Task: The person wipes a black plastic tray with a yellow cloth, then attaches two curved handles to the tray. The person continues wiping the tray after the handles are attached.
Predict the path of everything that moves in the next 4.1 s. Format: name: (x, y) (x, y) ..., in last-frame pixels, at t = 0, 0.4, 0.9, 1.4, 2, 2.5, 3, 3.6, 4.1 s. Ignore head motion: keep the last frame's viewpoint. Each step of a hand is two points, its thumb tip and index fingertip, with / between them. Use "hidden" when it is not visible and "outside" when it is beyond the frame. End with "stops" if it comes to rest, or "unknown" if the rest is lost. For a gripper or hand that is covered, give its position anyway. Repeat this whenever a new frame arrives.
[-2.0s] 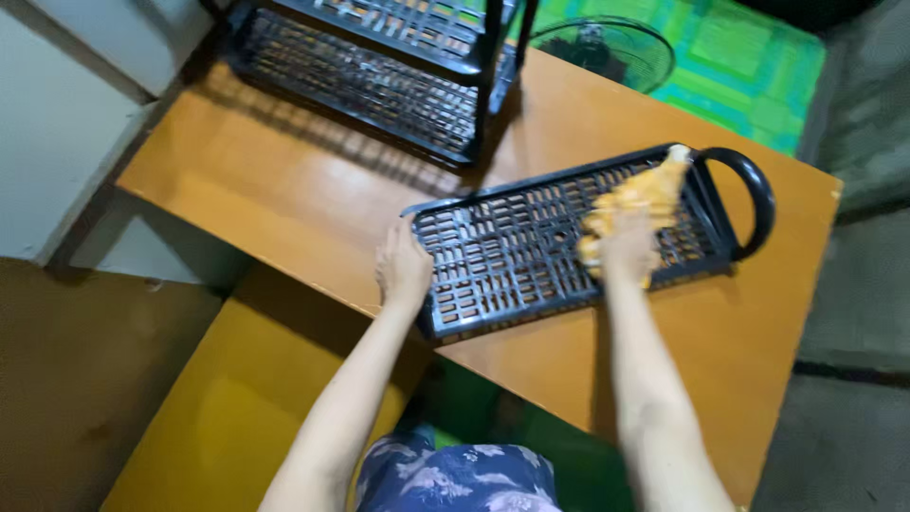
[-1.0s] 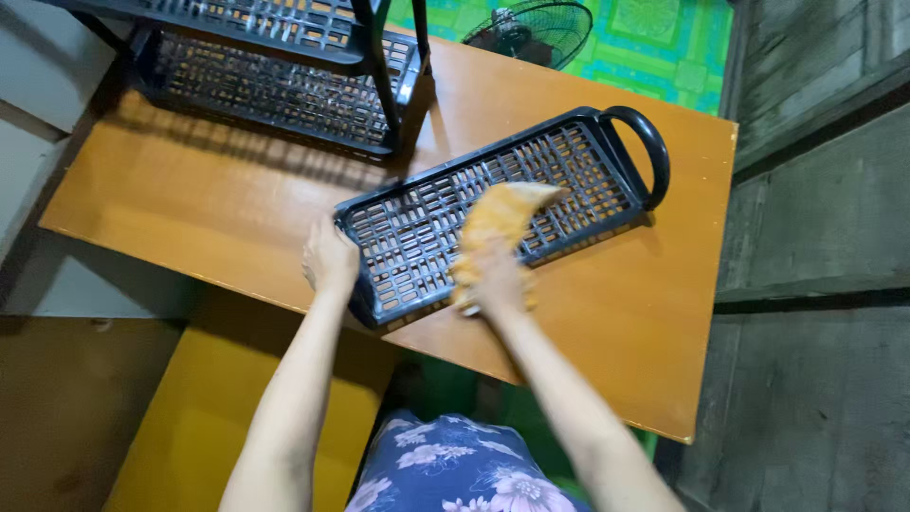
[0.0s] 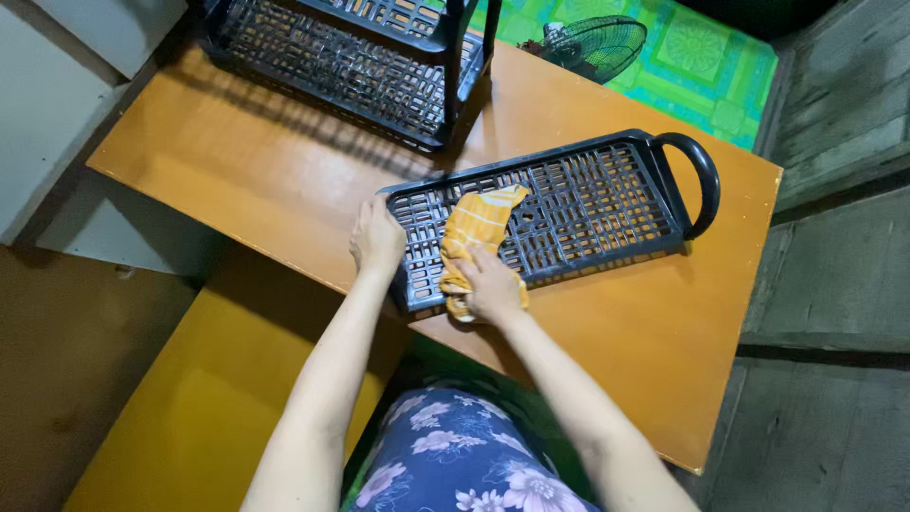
yellow cloth: (478, 242) (588, 220) (465, 224) (429, 199) (602, 220) (506, 247) (529, 262) (548, 248) (397, 257)
left hand: (386, 210)/(385, 194) (394, 215)/(392, 195) (401, 217)/(397, 195) (402, 222)/(395, 189) (398, 213)/(399, 189) (399, 215)/(403, 193) (399, 215)/(390, 201) (378, 206)/(375, 190) (394, 211)/(395, 196)
right hand: (470, 285)/(457, 260) (562, 245)/(567, 215) (464, 248)/(463, 221) (413, 228)/(407, 208) (574, 242)/(594, 213) (482, 287)/(491, 262) (510, 306)/(508, 278) (539, 265)/(538, 236) (401, 240)/(404, 211)

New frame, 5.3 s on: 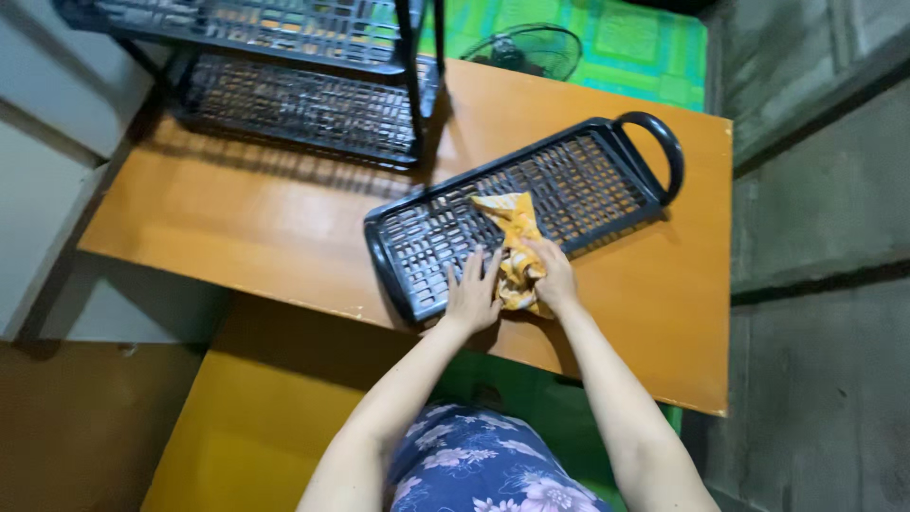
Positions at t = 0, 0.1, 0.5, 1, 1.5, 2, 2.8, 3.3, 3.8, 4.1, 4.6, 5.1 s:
black plastic tray with curved handles: (512, 220) (513, 221) (495, 219) stops
yellow cloth: (518, 246) (546, 251) (669, 229) (642, 216) (642, 213) (646, 222) (640, 216) (638, 208) (637, 217) (638, 210) (583, 232) (567, 215)
left hand: (497, 301)/(495, 252) (496, 300)/(500, 254) (472, 283)/(489, 259) (476, 293)/(467, 255) stops
right hand: (533, 270)/(528, 241) (557, 263)/(565, 235) (680, 254)/(706, 218) (640, 213)/(677, 196) (662, 209)/(687, 202) (656, 223)/(689, 206) (661, 204)/(679, 197) (659, 191)/(673, 191) (642, 213)/(676, 198) (657, 210)/(675, 199) (569, 256)/(561, 231) (559, 231)/(561, 220)

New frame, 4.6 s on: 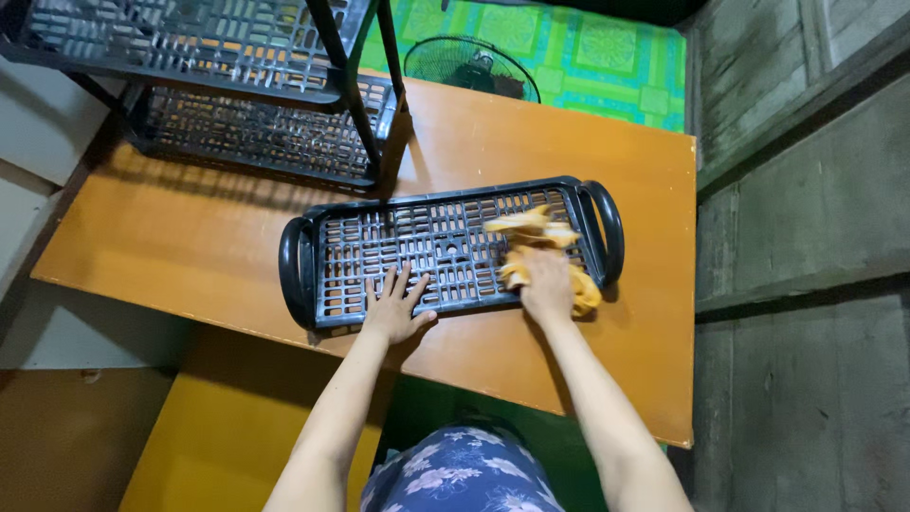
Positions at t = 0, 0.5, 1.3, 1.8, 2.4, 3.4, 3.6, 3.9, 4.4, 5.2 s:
yellow cloth: (543, 256) (527, 239) (500, 230) (442, 215) (537, 187) (581, 257) (570, 232) (562, 209) (569, 237) (581, 284)
left hand: (435, 316)/(425, 274) (434, 315)/(426, 274) (399, 279)/(380, 249) (402, 274)/(387, 244) (403, 275)/(388, 246) stops
right hand: (530, 280)/(522, 254) (519, 255)/(522, 243) (492, 259)/(489, 238) (431, 244)/(424, 224) (523, 214)/(530, 192) (563, 285)/(579, 252) (558, 247)/(568, 222) (548, 213)/(555, 195) (557, 257)/(565, 230) (573, 301)/(582, 270)

